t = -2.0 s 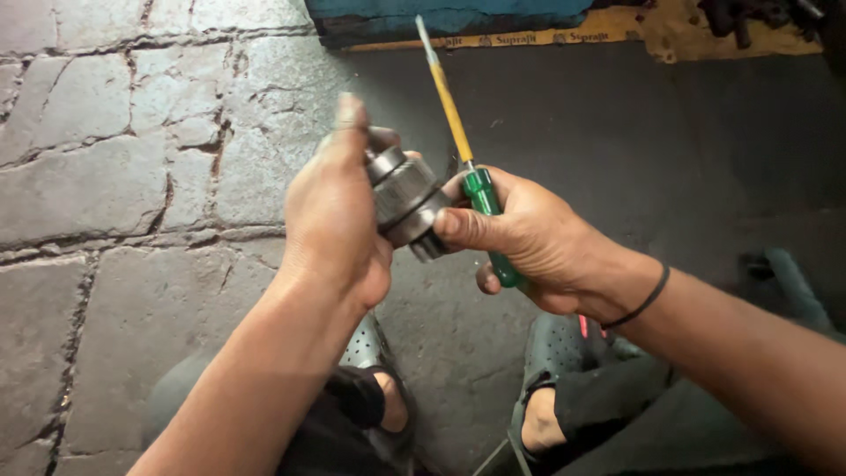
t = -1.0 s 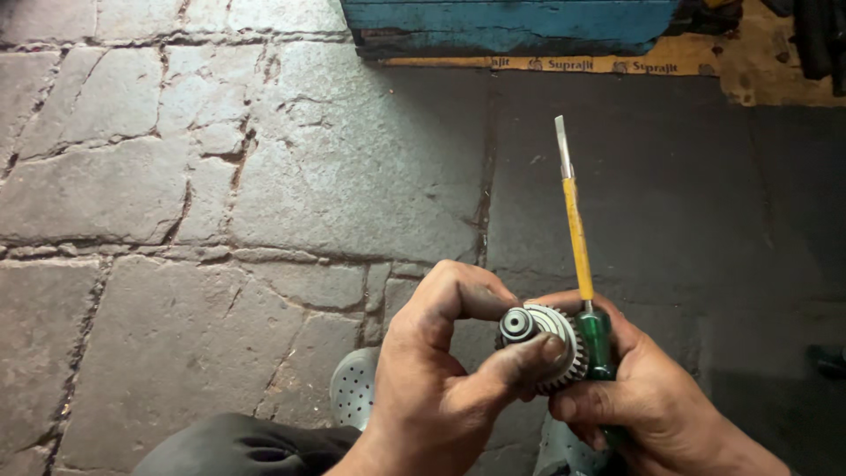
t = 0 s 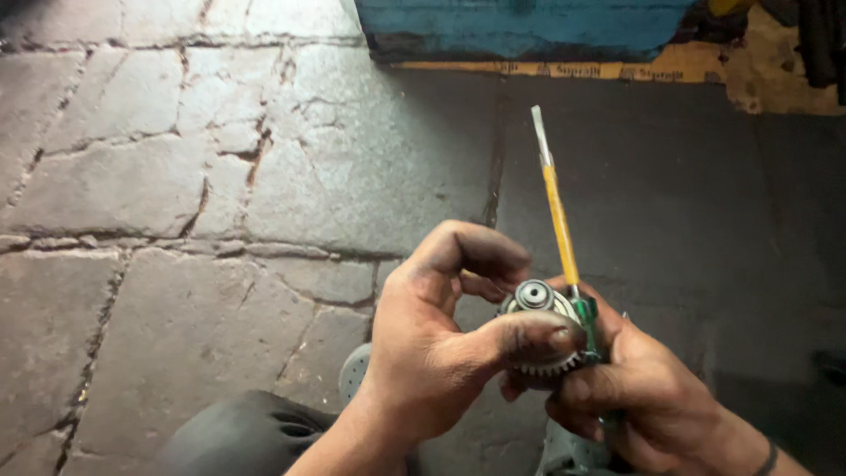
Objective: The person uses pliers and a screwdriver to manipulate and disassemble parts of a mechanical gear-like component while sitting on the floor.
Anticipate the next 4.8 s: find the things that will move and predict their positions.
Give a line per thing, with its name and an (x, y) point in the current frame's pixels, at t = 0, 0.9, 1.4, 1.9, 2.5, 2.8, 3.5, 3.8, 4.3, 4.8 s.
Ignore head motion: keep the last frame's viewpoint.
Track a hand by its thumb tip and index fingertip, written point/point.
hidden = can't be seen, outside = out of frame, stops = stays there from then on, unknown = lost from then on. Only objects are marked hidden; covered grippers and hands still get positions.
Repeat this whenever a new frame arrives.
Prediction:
metal starter drive gear assembly: (539, 338) (539, 311) (520, 301) (514, 299) (549, 297) (557, 299) (561, 299) (559, 296) (558, 293) (554, 289)
yellow screwdriver with green handle: (570, 271) (574, 264) (556, 257) (552, 261) (592, 245) (599, 246) (607, 238) (605, 237) (604, 235) (597, 236)
left hand: (555, 327)/(515, 268) (376, 223)/(458, 239) (430, 235)/(490, 239) (530, 309)/(527, 252) (563, 341)/(529, 237) (567, 350)/(551, 248) (567, 350)/(515, 285) (563, 348)/(513, 286) (564, 341)/(513, 288) (561, 337)/(512, 253)
right hand: (569, 386)/(532, 310) (568, 332)/(531, 271) (557, 311)/(510, 266) (548, 331)/(521, 267) (569, 345)/(546, 266) (575, 352)/(559, 269) (576, 350)/(561, 263) (580, 343)/(564, 260) (578, 344)/(561, 261) (571, 340)/(550, 263)

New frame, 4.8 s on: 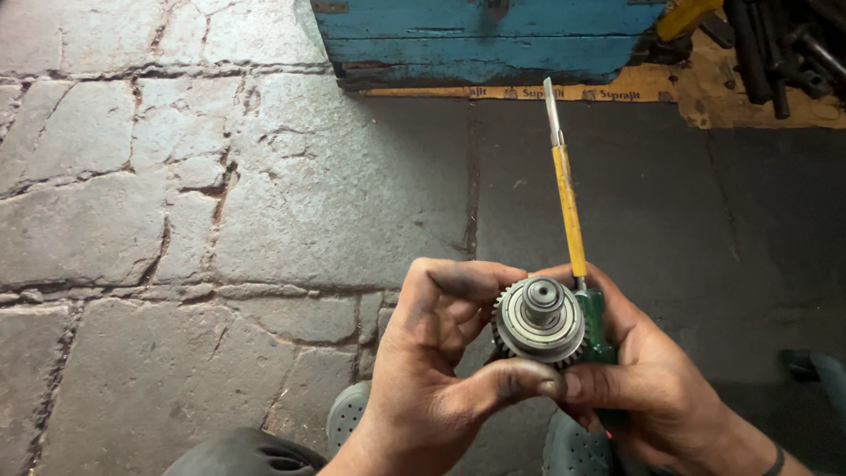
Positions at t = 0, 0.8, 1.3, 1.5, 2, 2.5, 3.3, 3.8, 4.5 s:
metal starter drive gear assembly: (539, 323) (470, 283) (379, 262) (371, 258) (385, 261) (383, 262) (377, 250) (379, 259) (386, 272)
yellow screwdriver with green handle: (578, 264) (535, 287) (557, 312) (561, 325) (560, 326) (557, 332) (527, 340) (538, 292) (518, 299)
left hand: (550, 378)/(495, 290) (458, 275)/(490, 254) (296, 198)/(389, 229) (291, 191)/(382, 224) (329, 197)/(384, 248) (347, 209)/(375, 230) (333, 198)/(369, 234) (339, 219)/(382, 228) (329, 210)/(392, 238)
right hand: (560, 375)/(534, 292) (532, 354)/(523, 284) (594, 360)/(571, 308) (605, 350)/(574, 308) (602, 343)/(573, 314) (589, 345)/(567, 323) (568, 347)/(545, 332) (567, 327)/(550, 298) (552, 346)/(545, 287)

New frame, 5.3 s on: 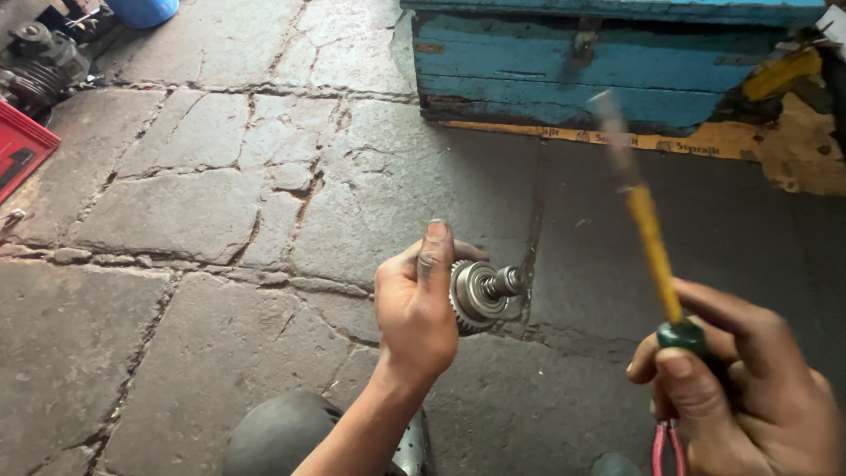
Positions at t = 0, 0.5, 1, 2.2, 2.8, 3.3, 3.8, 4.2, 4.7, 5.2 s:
metal starter drive gear assembly: (476, 292) (480, 305) (516, 340) (510, 324) (517, 329) (534, 309) (468, 267) (472, 273) (470, 280) (461, 267)
yellow screwdriver with green handle: (665, 287) (602, 315) (577, 307) (600, 323) (608, 333) (614, 334) (601, 342) (613, 328) (599, 291) (628, 311)
left hand: (437, 229)/(480, 262) (445, 239)/(484, 268) (527, 316)/(518, 291) (556, 331)/(507, 298) (424, 248)/(485, 265) (497, 256)/(535, 254) (432, 208)/(463, 225) (437, 209)/(471, 233) (426, 216)/(474, 238) (423, 199)/(457, 218)
right hand: (661, 343)/(663, 297) (628, 372)/(617, 329) (541, 390)/(550, 334) (568, 332)/(544, 331) (589, 319)/(550, 324) (603, 312)/(553, 313) (590, 342)/(565, 323) (591, 331)/(573, 315) (592, 308)/(566, 303) (595, 319)/(594, 292)

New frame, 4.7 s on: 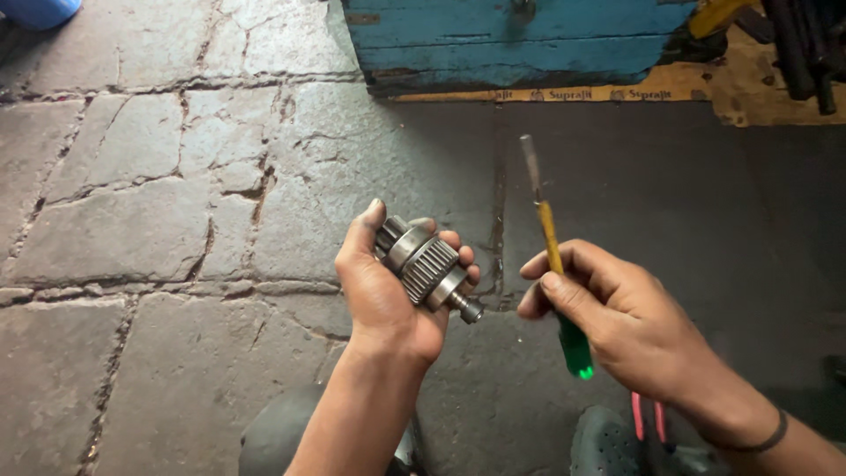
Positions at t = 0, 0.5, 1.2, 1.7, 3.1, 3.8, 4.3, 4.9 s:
metal starter drive gear assembly: (426, 267) (412, 255) (428, 263) (420, 256) (430, 249) (425, 217) (421, 223) (433, 232)
yellow screwdriver with green handle: (555, 262) (585, 278) (601, 265) (591, 267) (611, 273) (534, 320) (590, 302) (597, 286)
left hand: (370, 206)/(425, 222) (362, 188)/(402, 204) (408, 189)/(421, 211) (404, 187)/(411, 210) (442, 199)/(424, 205) (296, 197)/(402, 183) (294, 202)/(403, 181) (332, 190)/(417, 178)
right hand: (549, 281)/(525, 277) (553, 291)/(552, 263) (580, 294)/(566, 252) (559, 291)/(557, 256) (564, 295)/(587, 266) (531, 334)/(525, 321) (554, 305)/(573, 304) (572, 310)/(563, 286)

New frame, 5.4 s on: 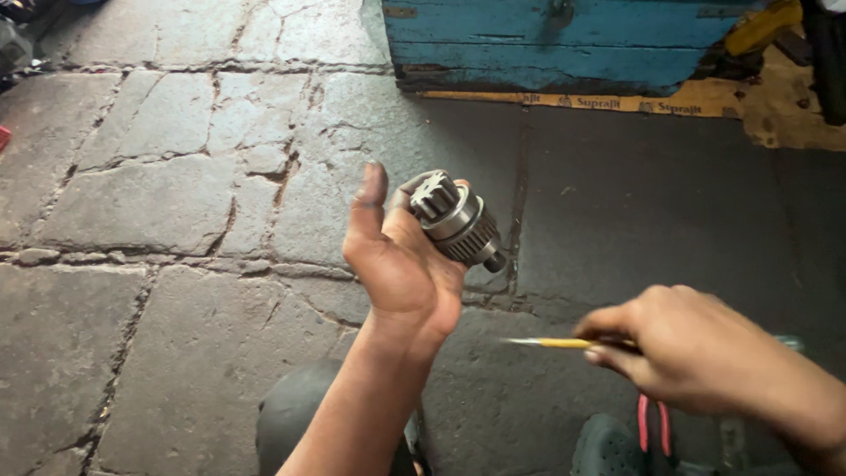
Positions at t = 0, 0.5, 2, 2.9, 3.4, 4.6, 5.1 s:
yellow screwdriver with green handle: (628, 346) (669, 270) (617, 272) (602, 294) (590, 292) (587, 288) (595, 286)
left hand: (364, 173)/(440, 170) (391, 175)/(446, 181) (405, 183)/(427, 195) (387, 181)/(432, 187) (395, 178)/(436, 186) (381, 179)/(423, 182) (369, 176)/(423, 176)
right hand: (594, 360)/(587, 351) (642, 279)/(658, 277) (592, 283)/(593, 260) (576, 292)/(580, 272) (564, 295)/(566, 274) (564, 289)/(562, 269) (577, 292)/(576, 274)

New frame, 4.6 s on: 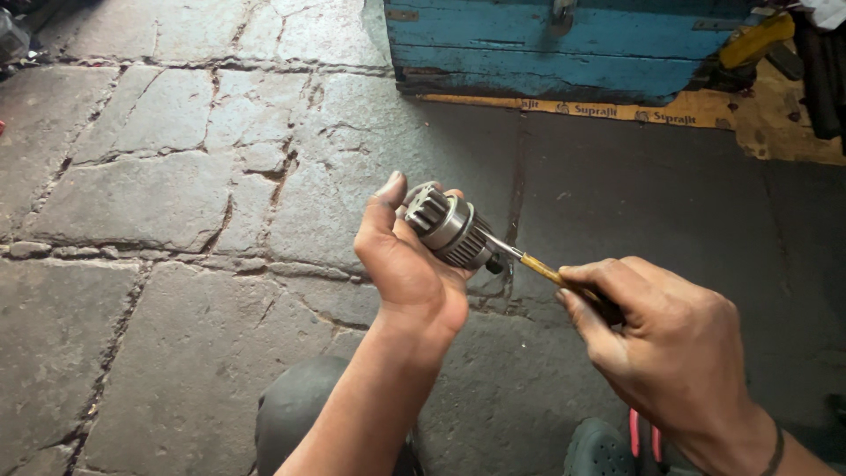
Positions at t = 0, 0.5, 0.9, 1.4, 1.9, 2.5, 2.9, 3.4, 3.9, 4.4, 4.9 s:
left hand: (389, 181)/(429, 185) (377, 177)/(430, 179) (383, 175)/(431, 179) (383, 178)/(433, 181) (369, 175)/(420, 180) (376, 174)/(423, 180) (380, 174)/(427, 179) (385, 171)/(428, 179) (372, 174)/(429, 177) (374, 176)/(427, 180) (388, 178)/(433, 185)
right hand: (566, 295)/(565, 275) (578, 299)/(578, 281) (573, 295)/(573, 275) (566, 303)/(565, 291) (568, 298)/(569, 281) (565, 299)/(565, 279) (565, 299)/(565, 279) (557, 294)/(562, 278) (567, 311)/(572, 293) (559, 301)/(561, 286) (551, 304)/(548, 284)

